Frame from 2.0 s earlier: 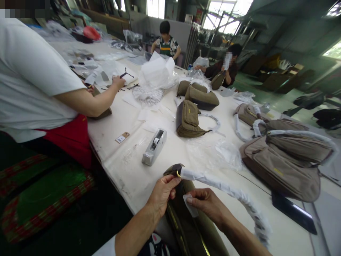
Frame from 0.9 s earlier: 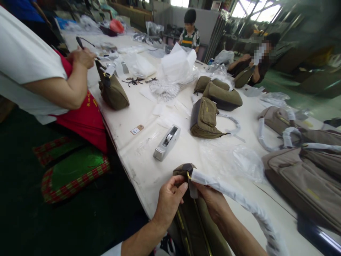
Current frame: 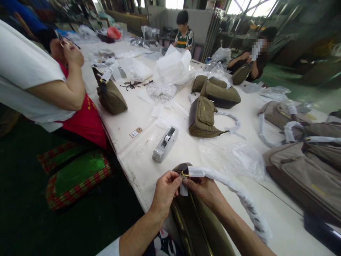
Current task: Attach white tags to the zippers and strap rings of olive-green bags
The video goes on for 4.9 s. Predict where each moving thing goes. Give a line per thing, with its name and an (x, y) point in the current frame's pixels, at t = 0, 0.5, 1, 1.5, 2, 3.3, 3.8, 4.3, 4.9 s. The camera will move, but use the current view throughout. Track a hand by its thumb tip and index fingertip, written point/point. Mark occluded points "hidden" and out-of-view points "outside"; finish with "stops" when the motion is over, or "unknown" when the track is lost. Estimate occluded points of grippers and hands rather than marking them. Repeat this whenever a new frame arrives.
olive-green bag with wrapped strap: (196, 220) (194, 221) (188, 207) (192, 212) (192, 206) (189, 202) (192, 197) (191, 201) (187, 190)
white paper tag: (184, 188) (182, 186) (179, 185) (175, 179) (176, 177) (171, 173) (179, 173) (181, 178) (189, 176)
left hand: (183, 176)/(181, 181) (183, 174)/(182, 178) (179, 178)/(182, 182) (176, 173)/(178, 176) (178, 172)/(177, 171) (175, 172)/(174, 173) (182, 173)/(181, 174) (185, 174)/(186, 179) (192, 176)/(193, 179)
right hand: (185, 179)/(183, 176) (183, 178)/(182, 185) (176, 200)/(175, 202) (177, 171)/(177, 174) (178, 168)/(179, 172) (175, 172)/(178, 174) (187, 176)/(187, 178) (191, 181)/(188, 179) (195, 176)/(186, 169)

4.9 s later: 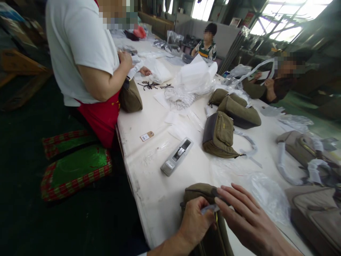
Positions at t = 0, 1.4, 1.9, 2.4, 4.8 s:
olive-green bag with wrapped strap: (210, 231) hidden (220, 245) (222, 249) outside
white paper tag: (209, 209) hidden (220, 202) (223, 208) (228, 215)
right hand: (226, 219)/(214, 205) (164, 170)/(167, 174) (220, 207)/(219, 216) (234, 228)/(229, 224) (243, 229)/(234, 208)

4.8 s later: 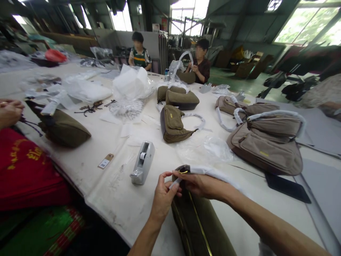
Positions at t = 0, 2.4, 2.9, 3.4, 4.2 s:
olive-green bag with wrapped strap: (198, 220) (204, 212) (207, 202) (210, 191) (195, 178)
white paper tag: (175, 183) (177, 200) stops
left hand: (179, 183)/(173, 175) (163, 216)/(165, 220) unknown
right hand: (189, 185)/(179, 175) (211, 185)/(207, 186) (207, 149)/(207, 147) unknown

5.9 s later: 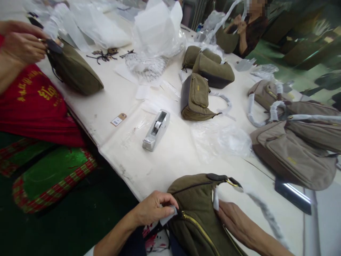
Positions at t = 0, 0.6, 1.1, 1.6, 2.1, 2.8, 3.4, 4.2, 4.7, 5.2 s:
olive-green bag with wrapped strap: (200, 217) (206, 220) (196, 210) (194, 193) (192, 192) (187, 191) (194, 193) (191, 186) (194, 189) (194, 189)
white paper tag: (168, 215) (166, 217) (160, 189) (149, 187) (152, 187) (167, 180) (169, 172) (172, 169) stops
left hand: (174, 212)/(178, 213) (173, 213)/(169, 211) (165, 183)/(163, 182) (153, 181)/(151, 177) (156, 183)/(157, 182) (170, 177)/(170, 176) (174, 174)/(173, 171) stops
right hand: (214, 206)/(217, 217) (209, 208)/(208, 214) (197, 196)/(201, 203) (167, 178)/(166, 177) (170, 177)/(170, 179) (193, 198)/(183, 185) (182, 179)/(174, 172) (184, 178)/(178, 166) (180, 175)/(177, 178) (179, 172)/(173, 166)

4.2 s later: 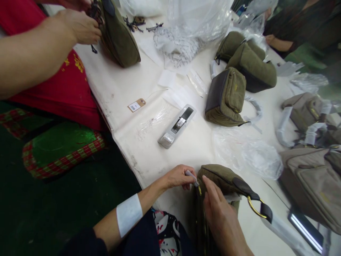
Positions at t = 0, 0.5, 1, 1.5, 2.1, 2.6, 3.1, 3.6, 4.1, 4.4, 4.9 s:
olive-green bag with wrapped strap: (216, 206) (217, 209) (218, 209) (220, 212) (223, 211) (224, 211) (227, 213) (230, 215) (234, 216) (231, 221) (269, 216)
white paper tag: (191, 176) (187, 177) (188, 176) (189, 175) (191, 178) (192, 178) (195, 184) (195, 193) (198, 195) (197, 196) (203, 196)
left hand: (196, 181)/(197, 182) (194, 182)/(193, 183) (191, 180)/(194, 181) (194, 179)/(195, 178) (197, 181)/(197, 179) (197, 182)/(197, 180) (199, 188)/(199, 185) (201, 193)/(199, 192) (197, 199)/(198, 199) (197, 199)/(195, 200) (205, 198)/(201, 200)
right hand: (206, 193)/(201, 177) (198, 186)/(194, 187) (199, 183)/(193, 174) (201, 182)/(194, 182) (202, 185)/(196, 186) (204, 187)/(196, 188) (205, 196)/(198, 195) (205, 204)/(197, 195) (220, 224)/(211, 212) (235, 228)/(232, 209) (241, 213)/(232, 202)

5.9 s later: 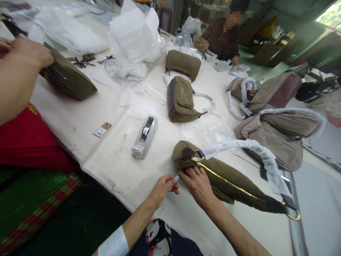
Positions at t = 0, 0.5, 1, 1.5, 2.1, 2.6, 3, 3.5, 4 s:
white paper tag: (175, 180) (174, 180) (172, 175) (172, 173) (174, 171) (172, 171) (172, 173) (173, 173) (173, 177)
left hand: (177, 180)/(177, 184) (175, 176)/(179, 179) (179, 173)/(179, 175) (179, 173)/(176, 173) (175, 174)/(176, 173) (175, 174)/(175, 171) (175, 174)/(176, 174) (176, 174)/(177, 172) (174, 170)/(176, 172)

